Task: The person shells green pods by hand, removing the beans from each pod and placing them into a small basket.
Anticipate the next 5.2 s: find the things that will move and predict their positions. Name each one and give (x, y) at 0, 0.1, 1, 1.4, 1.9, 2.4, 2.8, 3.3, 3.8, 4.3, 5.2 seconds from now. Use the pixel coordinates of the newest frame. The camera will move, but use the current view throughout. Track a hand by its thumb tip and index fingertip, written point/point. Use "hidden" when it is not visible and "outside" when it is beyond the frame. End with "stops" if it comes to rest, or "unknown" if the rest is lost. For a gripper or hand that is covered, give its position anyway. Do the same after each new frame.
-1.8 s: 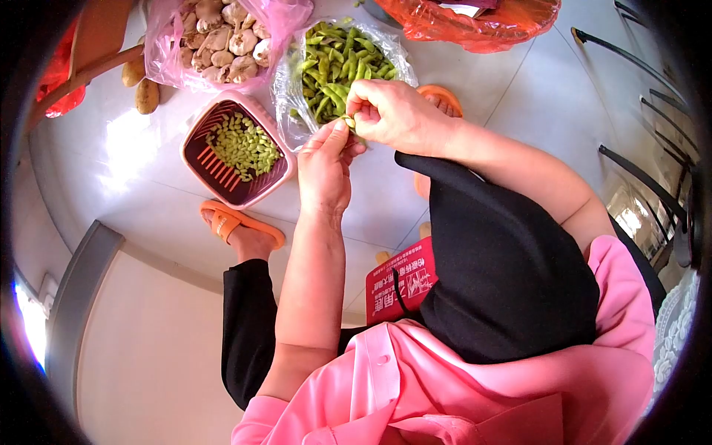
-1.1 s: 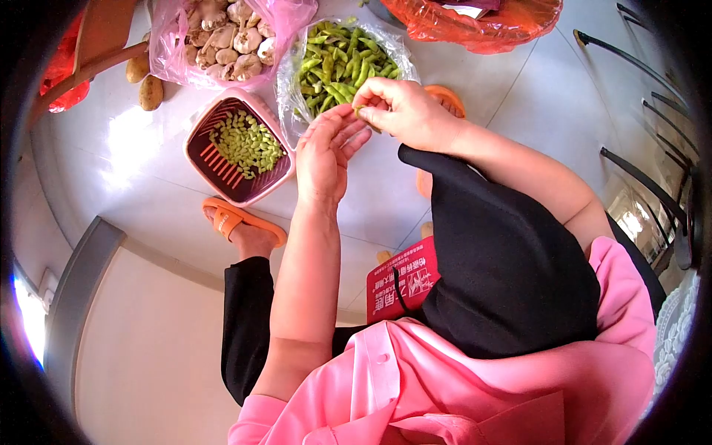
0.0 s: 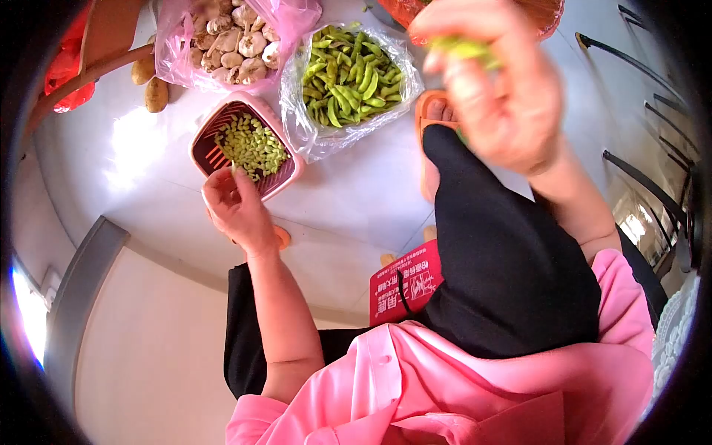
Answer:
green bean pod: (465, 50) (503, 5) hidden hidden hidden hidden hidden hidden hidden hidden hidden
green bean pod: hidden hidden (349, 119) (350, 113) (362, 109) (359, 113) (359, 113) (360, 119) (366, 116) (372, 116) hidden
left hand: (239, 173)/(231, 169) (234, 181)/(227, 171) (349, 130)/(342, 126) (361, 132)/(342, 115) (368, 124)/(361, 117) (349, 119)/(355, 111) (352, 114)/(362, 108) (345, 117)/(356, 113) (351, 119)/(367, 109) (358, 115)/(374, 109) (239, 161)/(245, 150)
right hand: (451, 53)/(430, 28) (474, 14)/outside (365, 117)/(356, 110) (357, 118)/(362, 124) (370, 117)/(379, 120) (364, 108)/(371, 121) (367, 123)/(380, 117) (367, 130)/(377, 125) (369, 128)/(376, 114) (385, 122)/(387, 118) (475, 8)/outside

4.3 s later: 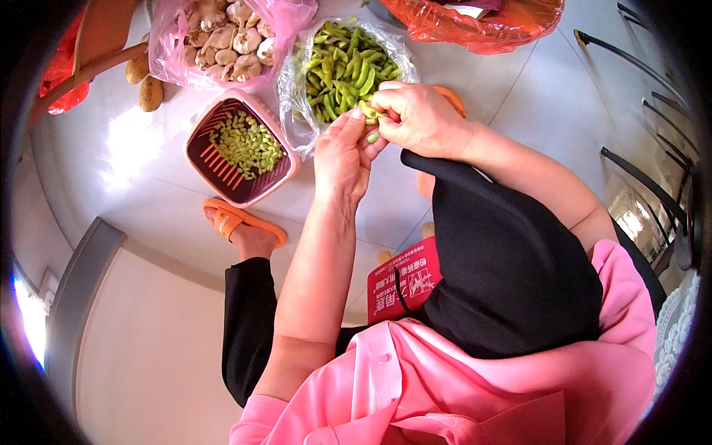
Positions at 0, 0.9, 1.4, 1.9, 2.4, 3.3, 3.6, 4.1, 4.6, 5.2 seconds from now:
green bean pod: hidden hidden hidden (354, 102) (355, 113) (360, 118) (359, 114) (355, 116) (355, 112) (357, 125)
left hand: (355, 111)/(371, 106) (234, 159)/(240, 148) (292, 134)/(295, 121) (364, 120)/(346, 103) (366, 128)/(354, 121) (368, 133)/(358, 129) (366, 129)/(363, 123) (355, 125)/(357, 112) (351, 119)/(354, 108) (340, 111)/(351, 105)
right hand: (382, 119)/(384, 115) (478, 2)/outside (370, 74)/(370, 71) (359, 108)/(362, 111) (366, 115)/(373, 119) (370, 123)/(378, 126) (369, 117)/(379, 121) (363, 116)/(367, 121) (368, 121)/(361, 124) (368, 137)/(375, 125)

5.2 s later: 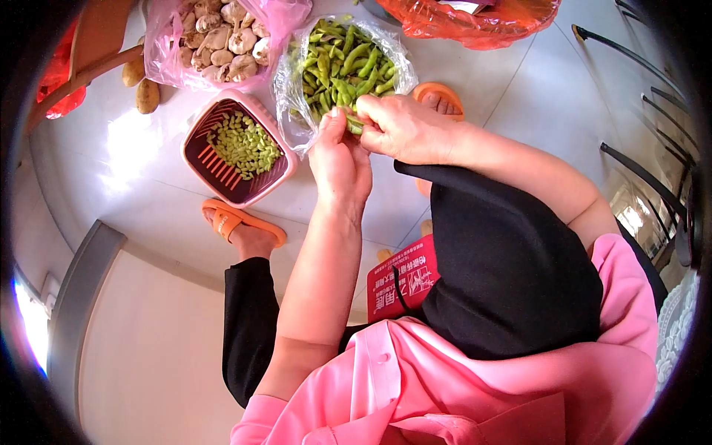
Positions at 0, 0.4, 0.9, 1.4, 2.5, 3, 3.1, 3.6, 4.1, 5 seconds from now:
green bean pod: (353, 123) (342, 121) (356, 120) (369, 70) hidden hidden hidden hidden hidden hidden
green bean pod: hidden hidden hidden hidden (338, 106) (349, 117) (353, 121) (357, 129) (340, 115) (358, 105)
left hand: (335, 109)/(346, 103) (321, 107)/(345, 101) (325, 106)/(354, 116) (285, 130)/(298, 122) (354, 117)/(335, 95) (364, 130)/(352, 105) (368, 132)/(359, 109) (355, 129)/(366, 114) (337, 116)/(339, 112) (351, 115)/(360, 94)
right hand: (364, 135)/(371, 123) (356, 140)/(368, 130) (366, 115)/(380, 134) (403, 71)/(388, 56) (346, 101)/(347, 105) (359, 122)/(364, 121) (363, 125)/(366, 123) (364, 120)/(370, 125) (352, 133)/(361, 127) (364, 128)/(371, 125)

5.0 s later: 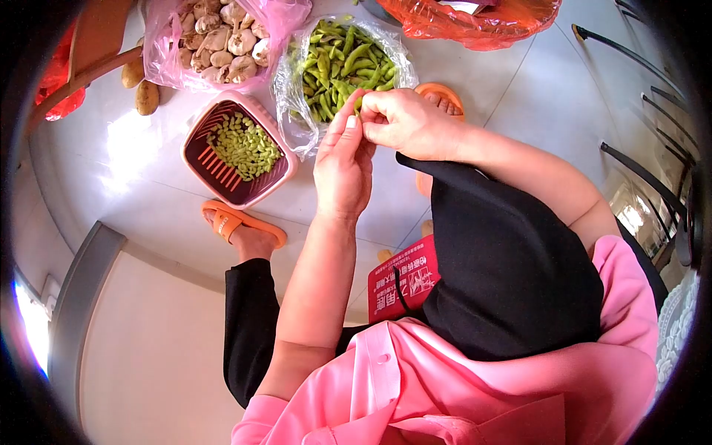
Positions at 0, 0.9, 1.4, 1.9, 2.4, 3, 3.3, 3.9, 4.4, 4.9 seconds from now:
green bean pod: (358, 106) (366, 118) (371, 125) hidden hidden hidden hidden hidden hidden hidden
green bean pod: hidden hidden hidden hidden (344, 89) (338, 110) (344, 112) (349, 116) (338, 111) (349, 109)
left hand: (352, 116)/(361, 95) (340, 120)/(344, 109) (346, 130)/(357, 126) (219, 178)/(220, 160) (334, 120)/(331, 104) (352, 124)/(336, 110) (357, 127)/(342, 118) (341, 124)/(349, 110) (331, 117)/(339, 107) (345, 117)/(344, 97)
right hand: (364, 129)/(372, 126) (381, 125)/(372, 124) (391, 127)/(380, 119) (469, 22)/(448, 0) (348, 77)/(352, 71) (348, 113)/(352, 115) (355, 121)/(359, 121) (358, 102)/(359, 116) (359, 117)/(360, 127) (362, 125)/(369, 120)

